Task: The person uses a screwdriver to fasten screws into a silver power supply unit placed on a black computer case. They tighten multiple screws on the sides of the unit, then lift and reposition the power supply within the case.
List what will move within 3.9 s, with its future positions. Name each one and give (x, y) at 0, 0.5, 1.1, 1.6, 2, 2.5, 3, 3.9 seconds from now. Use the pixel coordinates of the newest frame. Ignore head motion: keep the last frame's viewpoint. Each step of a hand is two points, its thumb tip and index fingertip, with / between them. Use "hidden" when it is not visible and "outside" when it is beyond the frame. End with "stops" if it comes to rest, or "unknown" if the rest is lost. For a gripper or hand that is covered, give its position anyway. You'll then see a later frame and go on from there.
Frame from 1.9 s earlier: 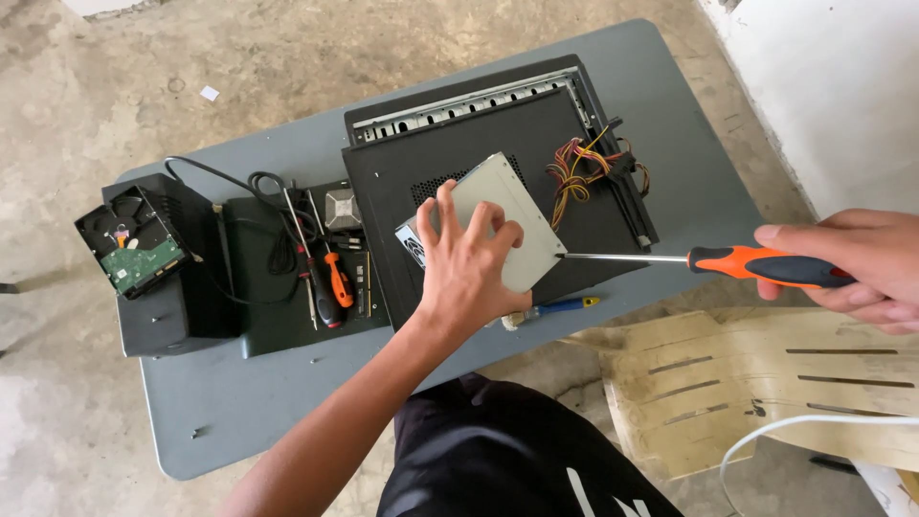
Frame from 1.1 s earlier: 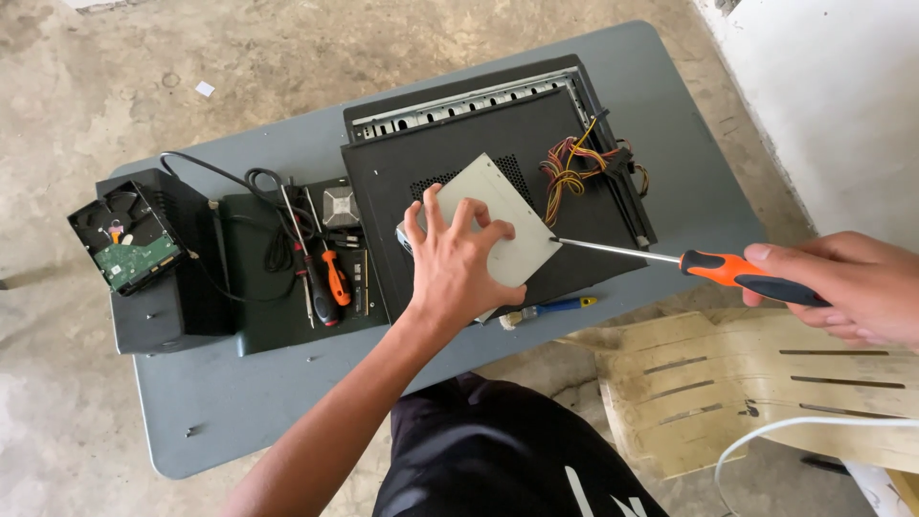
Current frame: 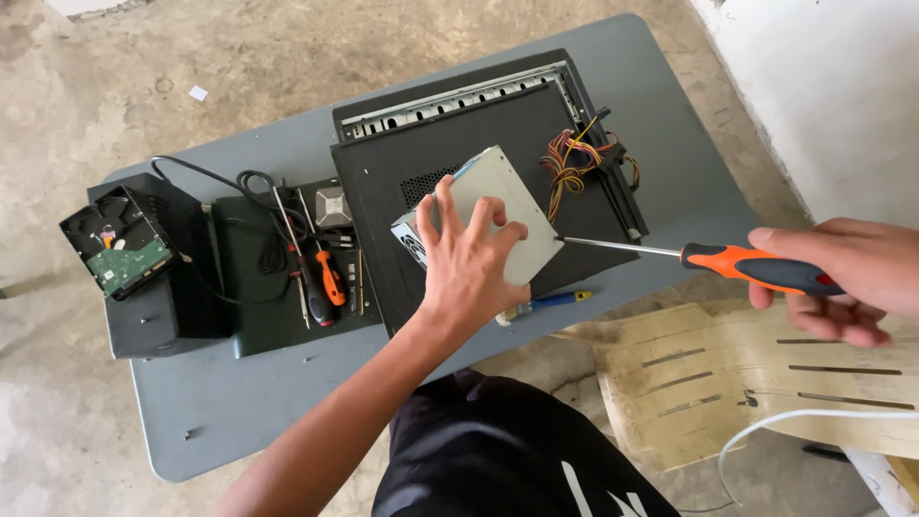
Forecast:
long orange and black screwdriver: (715, 258) (721, 265) (714, 256) (713, 254) (709, 262) (706, 262) (701, 252) (691, 239)
left hand: (514, 282)/(519, 233) (519, 278)/(533, 231) (516, 281)/(517, 233) (513, 280)/(513, 236) (515, 278)/(518, 237) (512, 275)/(514, 237) (509, 279)/(506, 239) (510, 279)/(500, 239)
right hand: (756, 233)/(770, 315) (762, 235)/(775, 317) (742, 284)/(746, 258) (734, 282)/(727, 244) (732, 272)/(719, 265) (728, 258)/(736, 285) (743, 231)/(815, 284) (703, 281)/(696, 222)

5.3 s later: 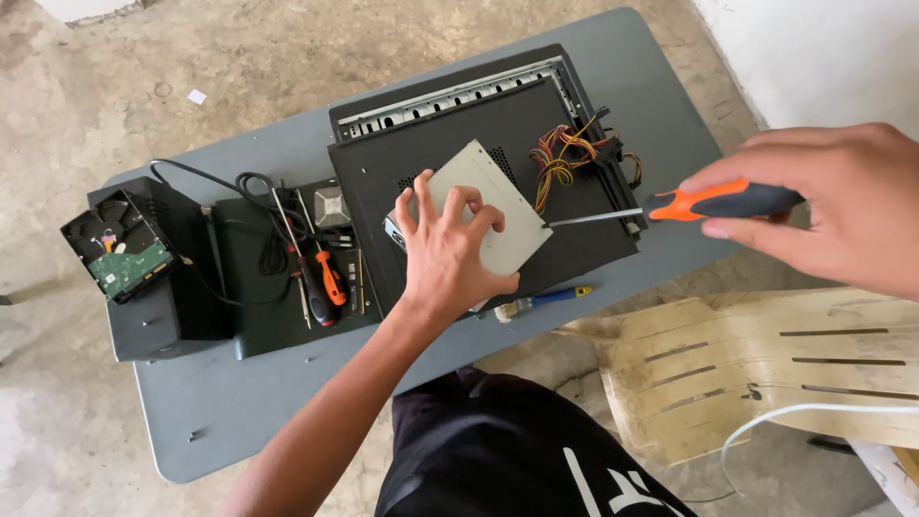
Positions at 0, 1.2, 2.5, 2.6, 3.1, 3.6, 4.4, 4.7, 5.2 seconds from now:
long orange and black screwdriver: (681, 205) (691, 208) (636, 178) (635, 173) (645, 181) (663, 207) (668, 200) (666, 200) (608, 154)
left hand: (507, 270)/(495, 229) (509, 272)/(499, 230) (509, 280)/(459, 172) (500, 279)/(432, 160) (502, 284)/(461, 158) (499, 283)/(462, 164) (502, 282)/(466, 170) stops
right hand: (716, 227)/(687, 190) (716, 172)/(719, 202) (633, 176)/(651, 119) (637, 176)/(652, 106) (661, 164)/(663, 175) (687, 209)/(693, 190) (696, 206)/(692, 193) (691, 201)/(690, 193) (646, 152)/(619, 140)

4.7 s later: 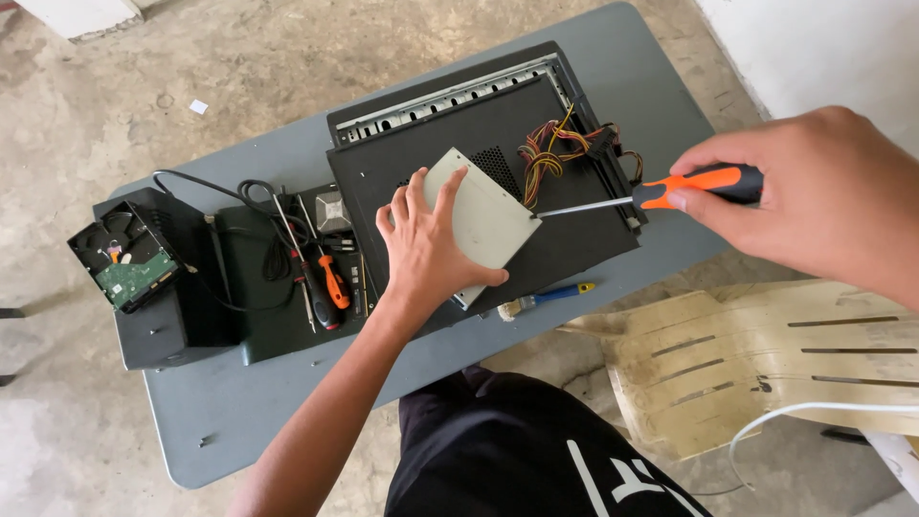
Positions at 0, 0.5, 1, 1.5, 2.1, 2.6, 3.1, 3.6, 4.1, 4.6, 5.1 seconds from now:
long orange and black screwdriver: (661, 194) (599, 149) (637, 155) (669, 171) (683, 139) (696, 216) (688, 203) (683, 200) (675, 201) (662, 181) (644, 183)
left hand: (503, 281)/(463, 170) (503, 282)/(465, 170) (503, 284)/(467, 173) (502, 285)/(467, 174) (524, 288)/(473, 171) (438, 223)/(409, 225) (436, 223)/(423, 237) (437, 222)/(423, 234) (437, 225)/(419, 224) (439, 229)/(415, 221) (446, 227)/(409, 225)
right hand: (685, 194)/(685, 186) (637, 146)/(610, 136) (679, 172)/(636, 119) (706, 186)/(691, 143) (697, 155)/(715, 110) (737, 194)/(731, 180) (721, 197)/(729, 188) (707, 197)/(718, 178) (693, 199)/(703, 181) (675, 178)/(681, 160) (711, 178)/(696, 120)

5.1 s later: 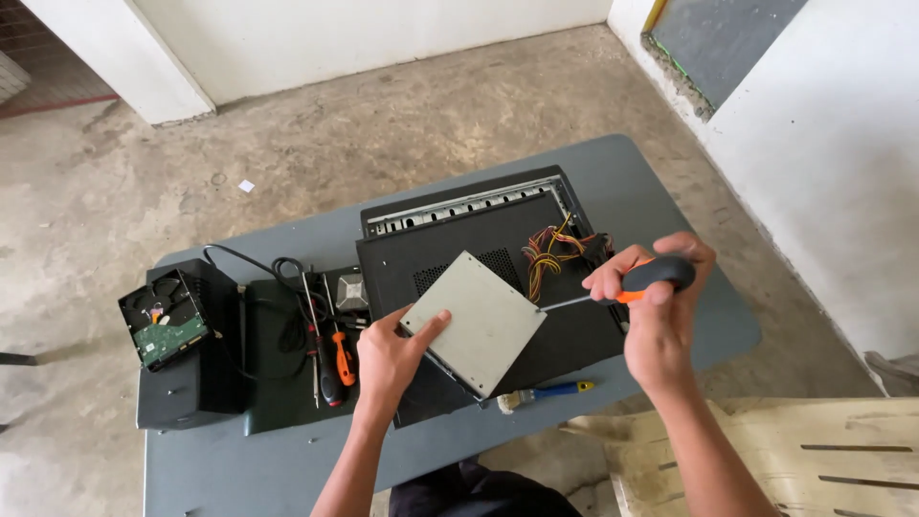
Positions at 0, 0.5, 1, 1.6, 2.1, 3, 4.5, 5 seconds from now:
silver power supply unit: (474, 325) (473, 324) (473, 325) (473, 324) (473, 324) (474, 322) (489, 313) (490, 313)
long orange and black screwdriver: (617, 292) (595, 276) (576, 263) (585, 262) (591, 259) (616, 271) (675, 385) (676, 387)
left hand: (452, 313)/(421, 308) (453, 314)/(420, 308) (451, 314)/(420, 309) (452, 315)/(420, 309) (452, 313)/(420, 309) (445, 312)/(415, 311) (465, 304)/(442, 268) (472, 309)/(446, 265)
right hand: (669, 293)/(658, 246) (649, 262)/(637, 228) (633, 207)/(579, 212) (668, 194)/(556, 198) (687, 225)/(627, 168) (666, 235)/(656, 223) (695, 391)/(677, 417) (706, 388)/(665, 417)

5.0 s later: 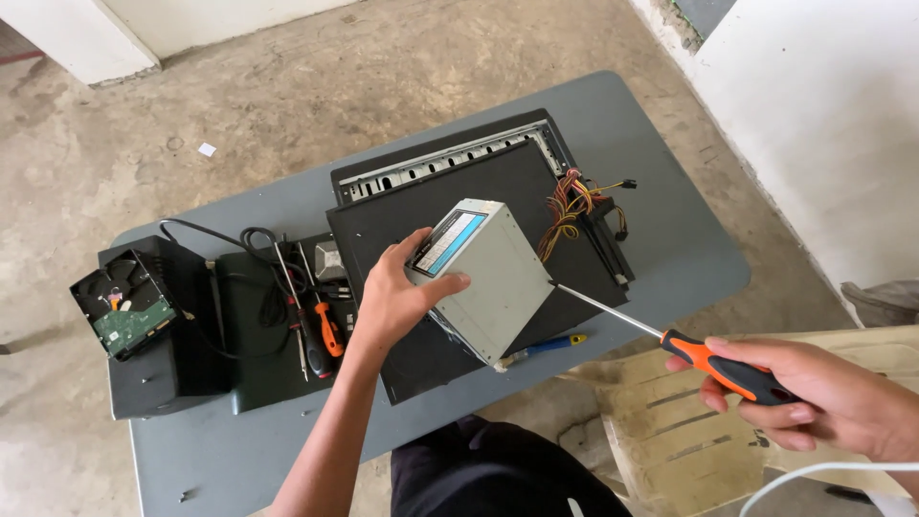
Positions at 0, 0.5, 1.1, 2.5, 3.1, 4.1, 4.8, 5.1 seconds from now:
right hand: (710, 343)/(666, 373) (697, 362)/(678, 340) (708, 324)/(673, 341) (709, 333)/(668, 356) (687, 359)/(677, 337) (689, 351)/(669, 348) (696, 337)/(678, 365) (695, 337)/(677, 365)

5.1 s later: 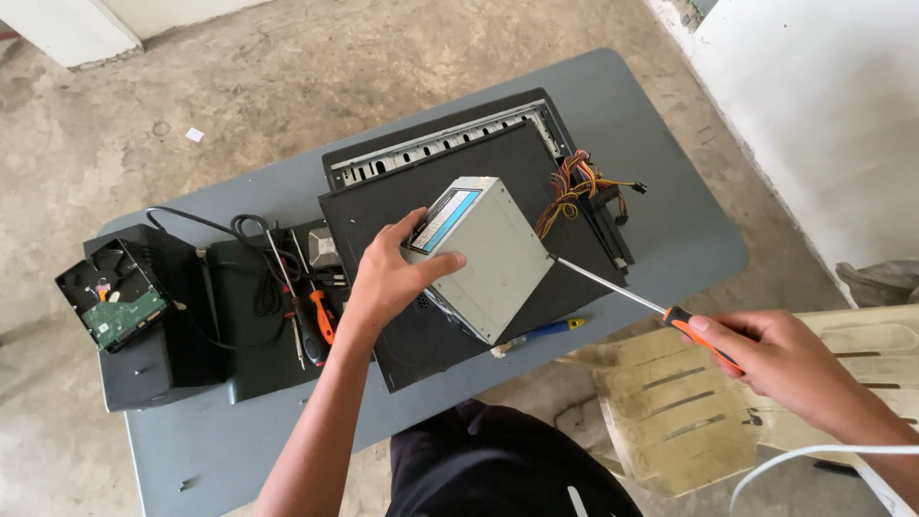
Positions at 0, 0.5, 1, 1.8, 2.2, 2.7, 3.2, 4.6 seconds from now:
long orange and black screwdriver: (676, 319) (675, 321) (676, 313) (672, 299) (666, 311) (671, 306) (677, 299) (674, 310)
right hand: (697, 319)/(678, 347) (694, 321)/(683, 359) (691, 333)/(694, 317) (698, 329)/(689, 294) (684, 337)/(706, 355) (690, 312)/(680, 326) (702, 315)/(695, 318) (699, 323)/(694, 325)

